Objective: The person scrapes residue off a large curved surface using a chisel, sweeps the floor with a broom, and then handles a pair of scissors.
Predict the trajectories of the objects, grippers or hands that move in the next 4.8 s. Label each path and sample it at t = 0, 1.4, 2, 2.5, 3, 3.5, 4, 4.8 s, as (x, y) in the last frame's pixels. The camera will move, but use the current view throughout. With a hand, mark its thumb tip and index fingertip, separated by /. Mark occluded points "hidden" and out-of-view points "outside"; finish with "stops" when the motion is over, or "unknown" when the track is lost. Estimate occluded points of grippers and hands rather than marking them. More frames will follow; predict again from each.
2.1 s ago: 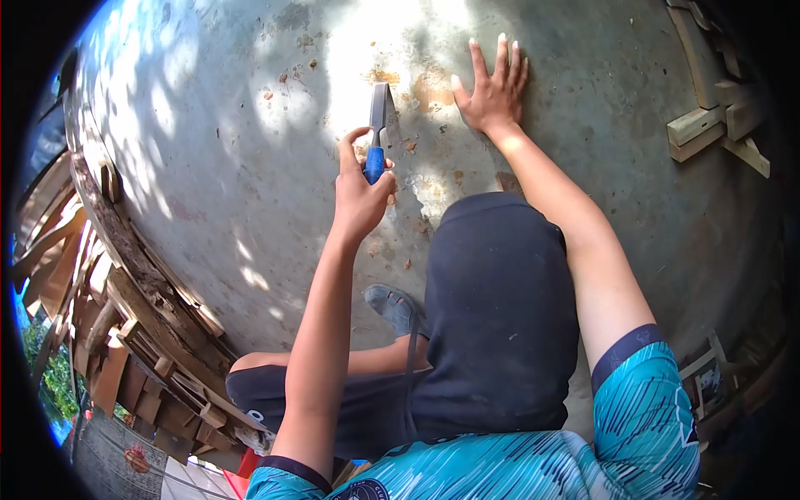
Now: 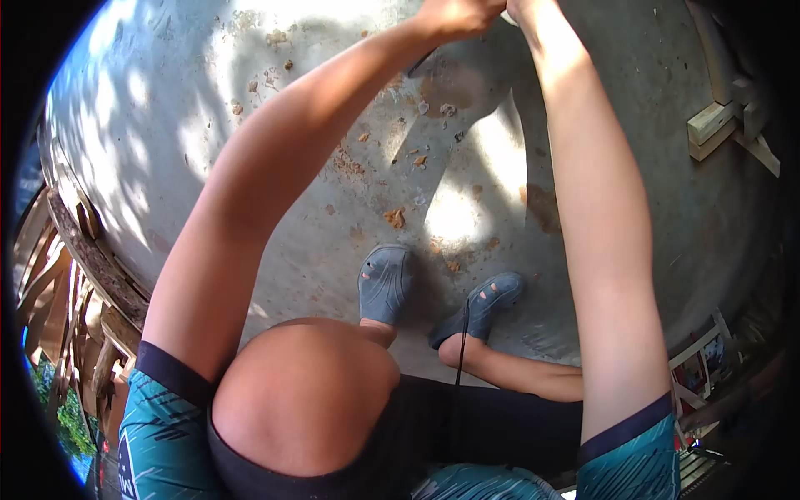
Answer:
chisel with blue handle: (428, 56) (446, 81) (452, 83) (459, 80) (420, 75) (384, 82) (427, 86) (394, 76)
left hand: outside (536, 118)/(515, 90) (553, 128)/(539, 92) (547, 118)/(534, 89) (523, 109)/(514, 86) (485, 111)/(477, 85) (513, 142)/(507, 112) (490, 129)/(485, 96)
right hand: outside (533, 72)/(537, 89) (551, 78)/(558, 101) (548, 71)/(556, 100) (523, 83)/(536, 100) (489, 86)/(502, 89) (506, 113)/(519, 118) (489, 93)/(503, 117)

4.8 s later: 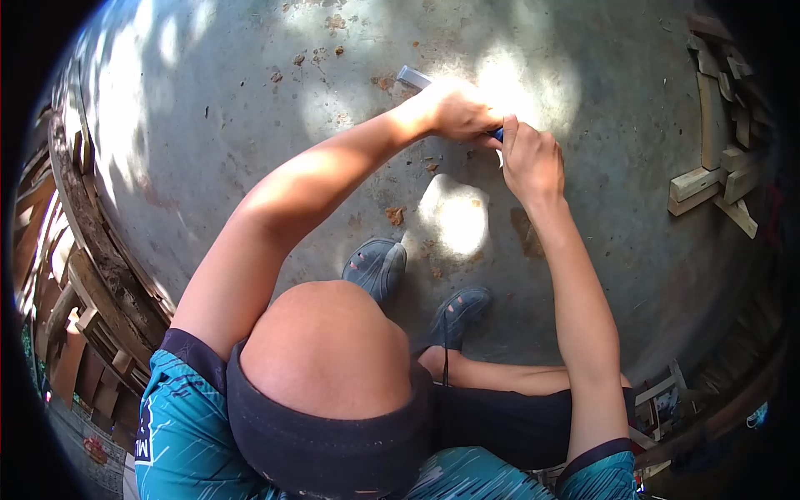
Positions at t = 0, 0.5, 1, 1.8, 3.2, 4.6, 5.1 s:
chisel with blue handle: (432, 87) (464, 108) (450, 98) (428, 93) (419, 136) (405, 153) (401, 143)
left hand: (501, 152)/(503, 124) (525, 164)/(525, 138) (514, 162)/(511, 135) (495, 155)/(501, 125) (353, 158)/(338, 113) (244, 161)/(213, 144) (242, 162)/(212, 146)
right hand: (510, 121)/(514, 145) (530, 139)/(533, 150) (524, 135)/(524, 151) (499, 132)/(508, 145) (433, 174)/(440, 164) (408, 178)/(430, 185) (402, 171)/(426, 179)

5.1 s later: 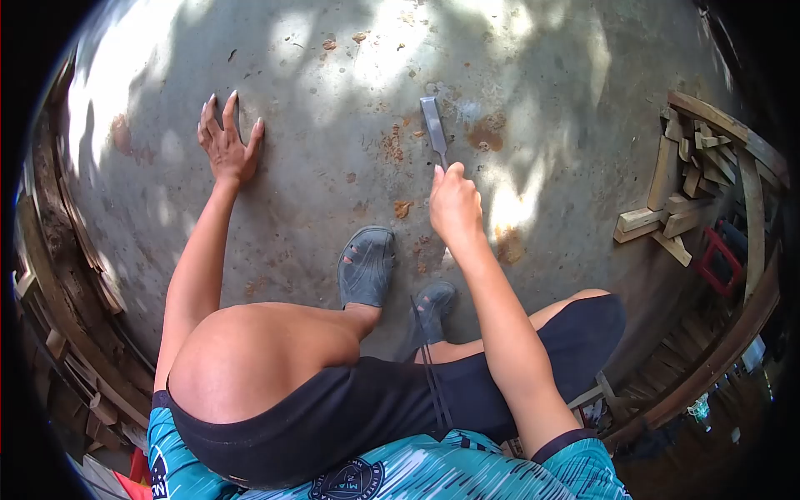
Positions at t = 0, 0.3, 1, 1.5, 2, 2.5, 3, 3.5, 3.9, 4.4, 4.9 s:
chisel with blue handle: (440, 145) (426, 107) (400, 98) (399, 109) (390, 101) (372, 61) (353, 85) (462, 96) (499, 69) (501, 72) (497, 102)
right hand: (437, 169)/(452, 181) (426, 130)/(442, 137) (402, 117)/(422, 123) (402, 133)/(422, 138) (390, 113)/(409, 121) (377, 86)/(395, 96) (362, 107)/(382, 113) (457, 117)/(468, 129) (495, 85)/(501, 100) (495, 84)/(499, 101) (496, 119)/(501, 133)

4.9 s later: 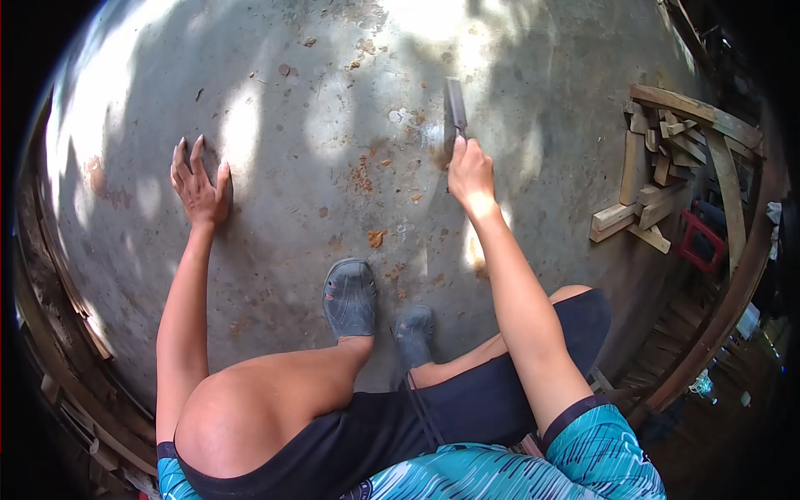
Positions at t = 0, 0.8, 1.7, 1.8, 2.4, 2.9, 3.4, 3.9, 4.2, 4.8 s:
chisel with blue handle: (460, 122) (460, 171) (438, 173) (437, 168) (436, 136) (427, 159) (423, 168) (424, 189) (417, 149) (336, 45)
right hand: (460, 140)/(466, 153) (467, 191)/(479, 192) (440, 191)/(454, 200) (438, 192)/(451, 199) (440, 166)/(454, 166) (437, 194)/(448, 198) (427, 193)/(441, 199) (425, 205)/(442, 211) (417, 169)/(431, 179) (352, 84)/(340, 46)

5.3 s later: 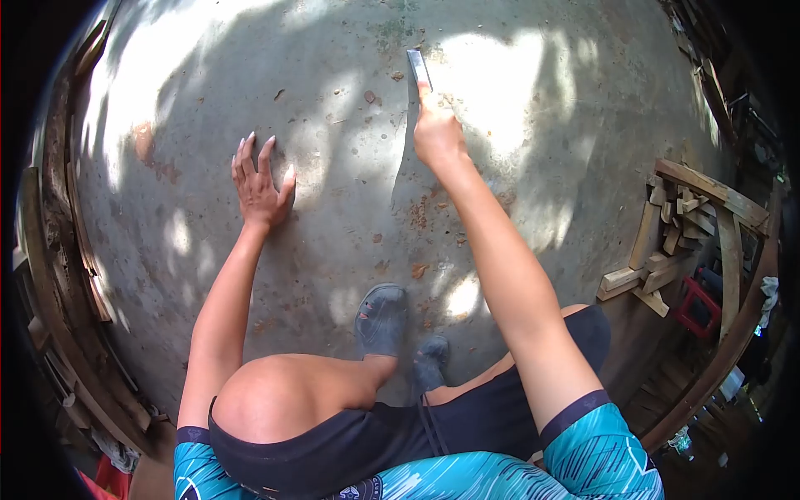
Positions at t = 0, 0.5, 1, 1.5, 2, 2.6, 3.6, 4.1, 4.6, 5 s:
chisel with blue handle: (425, 86) (418, 89) (431, 60) (423, 82) (481, 75) (503, 135) (510, 185) (572, 293) outside outside
left hand: (292, 172)/(273, 137) (290, 170)/(270, 138) (288, 170)/(269, 138) (287, 169)/(267, 140) (290, 170)/(271, 137) (291, 169)/(274, 137) (291, 164)/(276, 137) (216, 446)/(233, 446) unknown
right hand: (428, 117)/(428, 82) (420, 113)/(426, 85) (427, 97)/(433, 70) (422, 102)/(426, 76) (475, 95)/(485, 75) (497, 155)/(510, 132) (502, 204)/(509, 208) (565, 325)/(565, 328) outside/(555, 7) outside

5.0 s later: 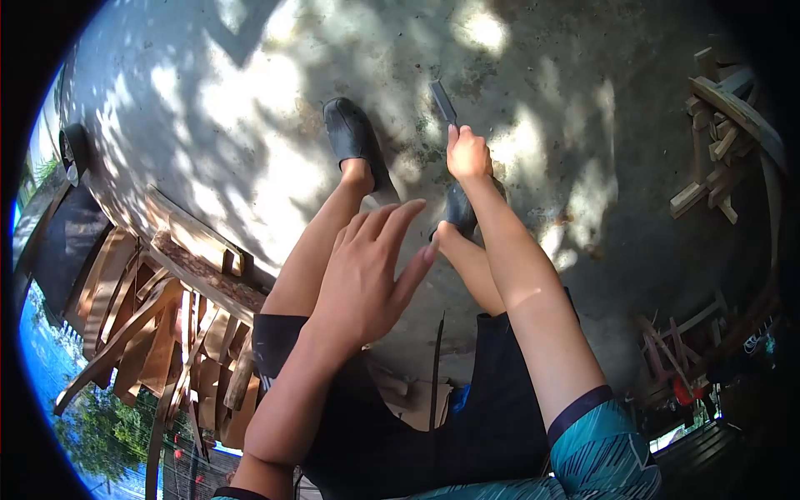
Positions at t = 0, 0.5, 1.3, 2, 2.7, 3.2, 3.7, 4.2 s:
chisel with blue handle: (450, 116) (429, 88) (436, 68) (450, 31) (464, 4) outside outside (457, 7)
left hand: (427, 257)/(415, 210) (300, 145)/(298, 102) (294, 204)/(287, 133) (297, 209)/(293, 143) (289, 201)/(285, 131) (281, 188)/(277, 121) (304, 194)/(289, 132) (297, 190)/(291, 125)
right hand: (453, 127)/(461, 139) (432, 107)/(442, 112) (435, 77)/(443, 88) (445, 47)/(455, 53) (465, 18)/(472, 29) (454, 1)/(463, 18) (458, 5)/(465, 21) (454, 12)/(463, 26)

